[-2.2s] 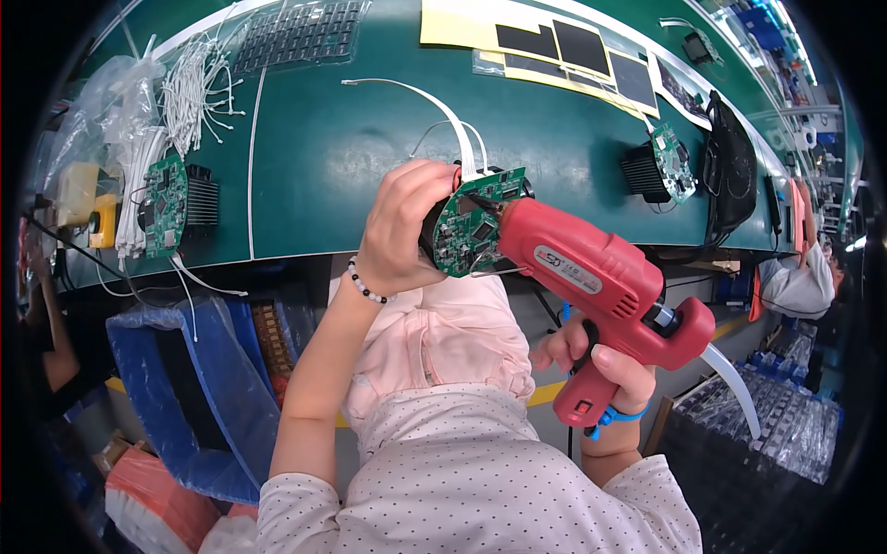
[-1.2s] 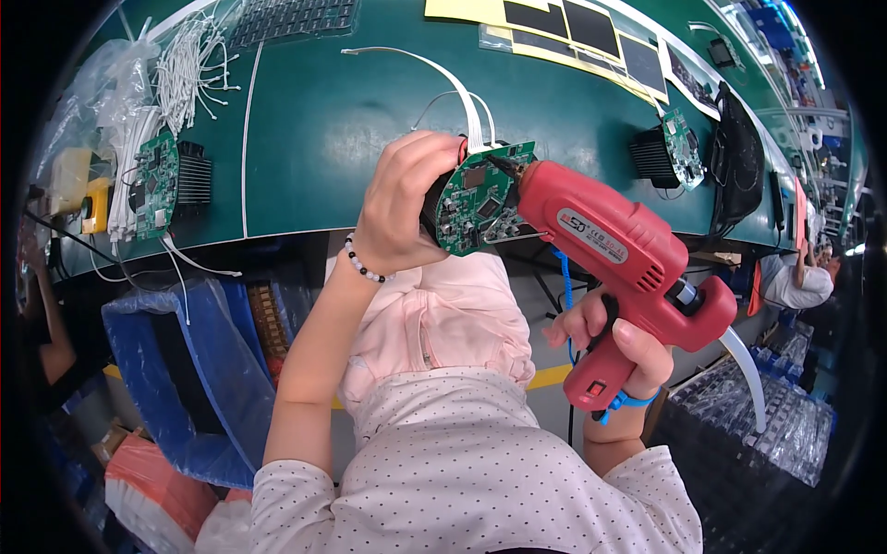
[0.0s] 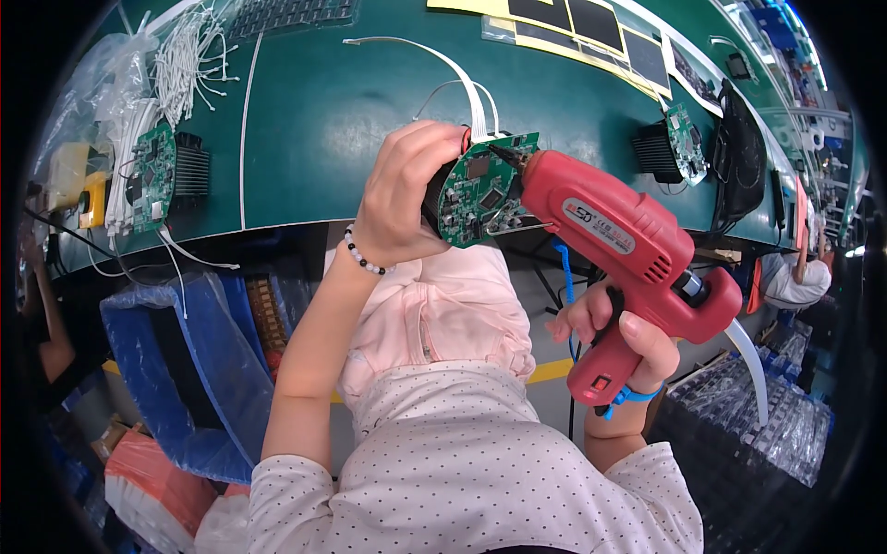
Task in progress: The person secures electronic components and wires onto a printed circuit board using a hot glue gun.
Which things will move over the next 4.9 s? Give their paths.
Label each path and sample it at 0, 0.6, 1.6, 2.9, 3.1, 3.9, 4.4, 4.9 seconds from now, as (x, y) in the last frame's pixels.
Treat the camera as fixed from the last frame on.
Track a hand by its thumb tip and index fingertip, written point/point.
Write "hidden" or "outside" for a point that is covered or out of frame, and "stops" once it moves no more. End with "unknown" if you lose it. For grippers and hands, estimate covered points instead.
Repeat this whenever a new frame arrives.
red hot glue gun: (624, 242) (612, 253) (615, 238) (614, 223) (615, 222) (622, 212) (625, 197) (628, 184)
left hand: (471, 198)/(463, 140) (473, 198)/(462, 139) (478, 199)/(444, 120) stops
right hand: (632, 322)/(599, 288) (622, 330)/(588, 309) (624, 318)/(585, 285) (625, 298)/(590, 271) (626, 298)/(590, 267) (638, 284)/(595, 264) (653, 261)/(609, 276) (674, 226)/(648, 261)

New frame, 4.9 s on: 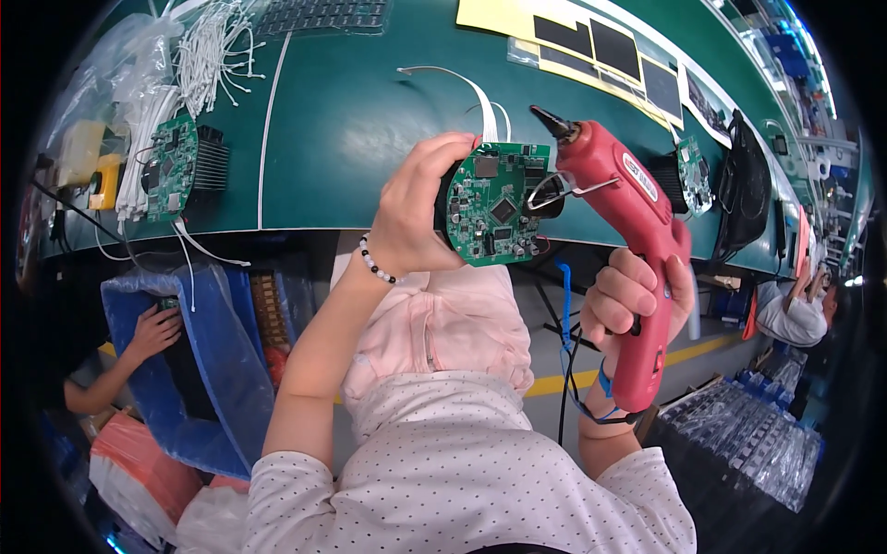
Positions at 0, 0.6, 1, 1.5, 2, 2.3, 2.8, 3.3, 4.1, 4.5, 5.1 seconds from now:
red hot glue gun: (638, 215) (672, 217) (675, 248) (678, 209) (653, 244) (654, 283) (629, 277) (641, 276) (592, 310) (623, 277) (637, 270)
green circuit board assembly with heatsink: (495, 202) (478, 42) outside outside stops
green circuit board assembly with heatsink: (182, 166) (182, 166) (182, 166) (179, 162) (177, 158) (196, 164) (440, 153) (402, 135) (438, 141) (455, 141) (464, 167)
left hand: (492, 221)/(470, 143) (520, 62)/outside outside outside (217, 169)/(137, 174) (223, 176)/(151, 165) (415, 190)/(440, 80) (334, 134)/(356, 69) (460, 197)/(405, 115) (478, 185)/(426, 87) (479, 196)/(434, 99)
right hand: (677, 257)/(650, 288) (696, 277)/(675, 293) (692, 296)/(667, 299) (689, 282)/(678, 270) (655, 327)/(652, 289) (648, 356)/(649, 318) (619, 355)/(594, 313) (621, 344)/(596, 315) (596, 425)/(560, 352) (618, 398)/(607, 348) (645, 387)/(631, 345)

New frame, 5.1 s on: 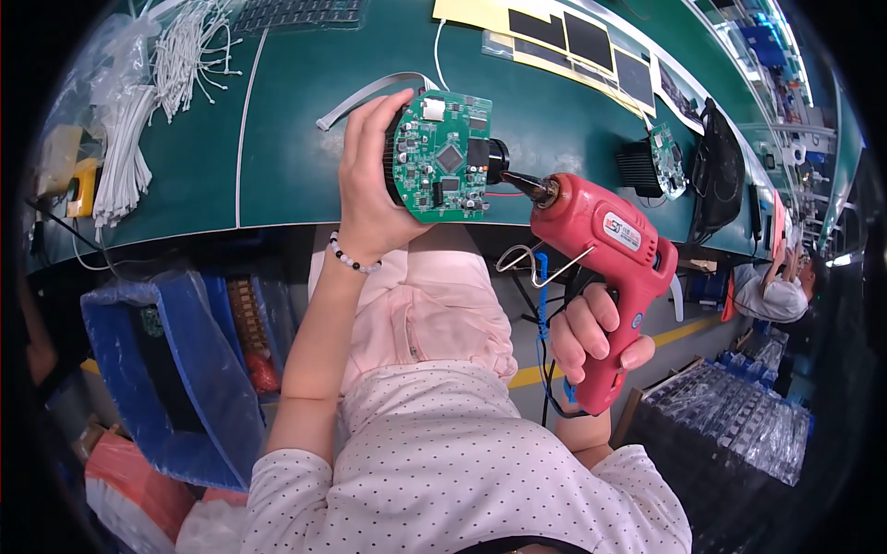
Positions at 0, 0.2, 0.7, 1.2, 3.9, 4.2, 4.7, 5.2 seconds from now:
red hot glue gun: (617, 252) (617, 249) (615, 225) (600, 209) (605, 206) (602, 207) (605, 207) (608, 199)
green circuit board assembly with heatsink: (442, 158) (444, 158) (453, 167) (453, 171) stops
left hand: (457, 187)/(413, 92) (459, 187)/(414, 93) (462, 193)/(421, 98) (460, 193)/(428, 102) stops
right hand: (632, 365)/(615, 325) (628, 366)/(609, 323) (598, 354)/(587, 293) (587, 338)/(574, 272) (595, 331)/(584, 252) (592, 335)/(582, 252) (596, 331)/(588, 252) (598, 326)/(586, 254)

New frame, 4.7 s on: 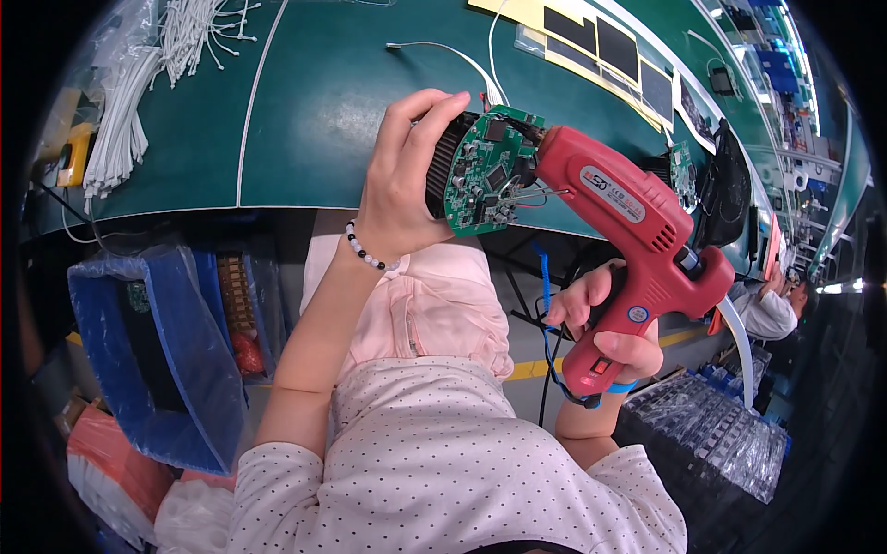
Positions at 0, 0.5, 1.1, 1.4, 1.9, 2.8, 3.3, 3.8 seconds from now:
red hot glue gun: (631, 222) (636, 215) (631, 218) (626, 217) (626, 203) (610, 193) (609, 191) (615, 186)
green circuit board assembly with heatsink: (482, 172) (483, 173) (483, 170) (479, 165) (455, 157) (451, 160) (449, 162) hidden
left hand: (483, 193)/(471, 96) (482, 194)/(472, 95) (483, 192)/(470, 97) (485, 188)/(457, 90) (468, 193)/(424, 91) unknown
right hand: (611, 344)/(608, 264) (614, 341)/(606, 267) (615, 336)/(603, 275) (612, 339)/(596, 280) (608, 335)/(588, 269) (604, 331)/(584, 248) (605, 331)/(585, 262) (612, 329)/(591, 260)

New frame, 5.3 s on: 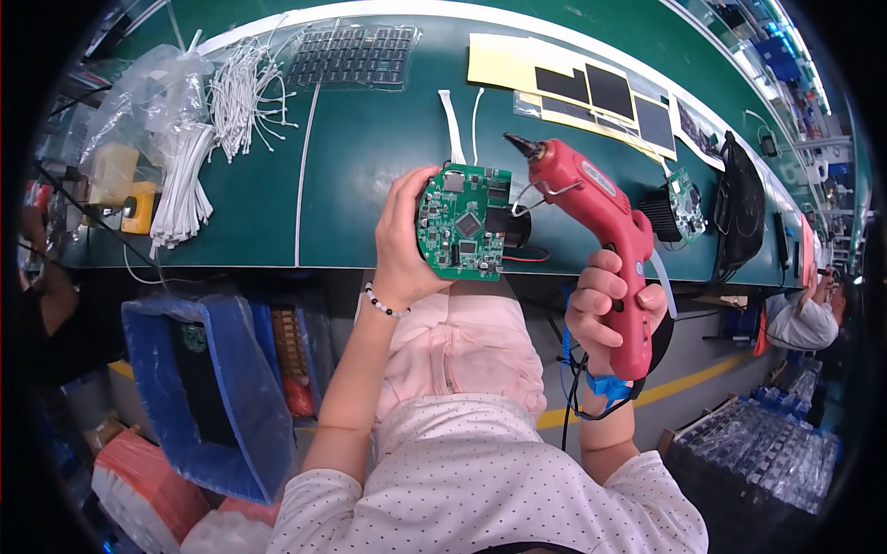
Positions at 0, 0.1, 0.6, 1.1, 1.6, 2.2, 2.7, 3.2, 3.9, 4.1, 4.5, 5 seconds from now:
red hot glue gun: (607, 219) (599, 215) (647, 171) (701, 240) (718, 282) (709, 282) (729, 332) (729, 336) (704, 286) (696, 278) (676, 271) (633, 285)
green circuit board assembly with heatsink: (466, 222) (467, 222) (464, 226) (480, 90) outside outside stops
green circuit board assembly with heatsink: (676, 209) (676, 209) (676, 209) (676, 209) (676, 209) (676, 209) (676, 209) (676, 208) (506, 202) (497, 195) (505, 200) (508, 222)
left hand: (475, 247)/(437, 167) (474, 247)/(437, 167) (477, 245)/(433, 166) (482, 179)/(438, 100) outside (488, 18)/outside (651, 194)/(668, 124) (663, 234)/(684, 147) (485, 258)/(516, 105) (469, 262)/(480, 99) (512, 241)/(468, 143) unknown
right hand: (651, 296)/(622, 262) (643, 293)/(608, 257) (699, 271)/(673, 219) (710, 342)/(708, 303) (713, 356)/(712, 318) (697, 362)/(697, 315) (710, 397)/(715, 367) (711, 402)/(719, 371) (699, 368)/(698, 326) (692, 370)/(689, 326) (677, 369)/(663, 318) (619, 393)/(605, 335)

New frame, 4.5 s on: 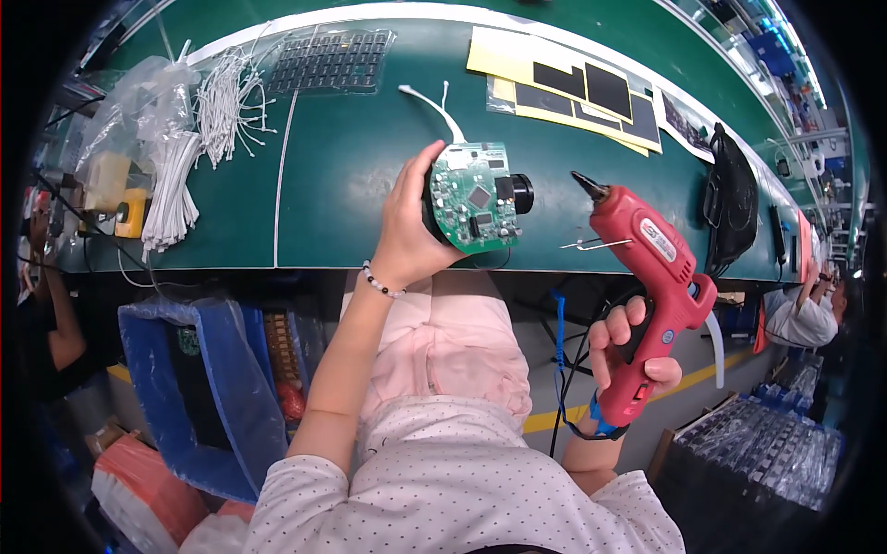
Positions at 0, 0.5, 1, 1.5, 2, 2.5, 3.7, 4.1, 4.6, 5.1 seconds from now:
red hot glue gun: (656, 263) (604, 277) (585, 277) (584, 277) (589, 276) (588, 277) (596, 276) (597, 281) (591, 276) (600, 249)
green circuit board assembly with heatsink: (475, 197) (479, 218) (482, 240) stops
right hand: (660, 367)/(642, 312) (591, 392)/(577, 331) (577, 392)/(567, 330) (574, 392)/(566, 331) (578, 391)/(571, 333) (578, 390)/(572, 332) (581, 390)/(579, 333) (583, 392)/(581, 335) (583, 385)/(581, 327) (615, 355)/(587, 313)

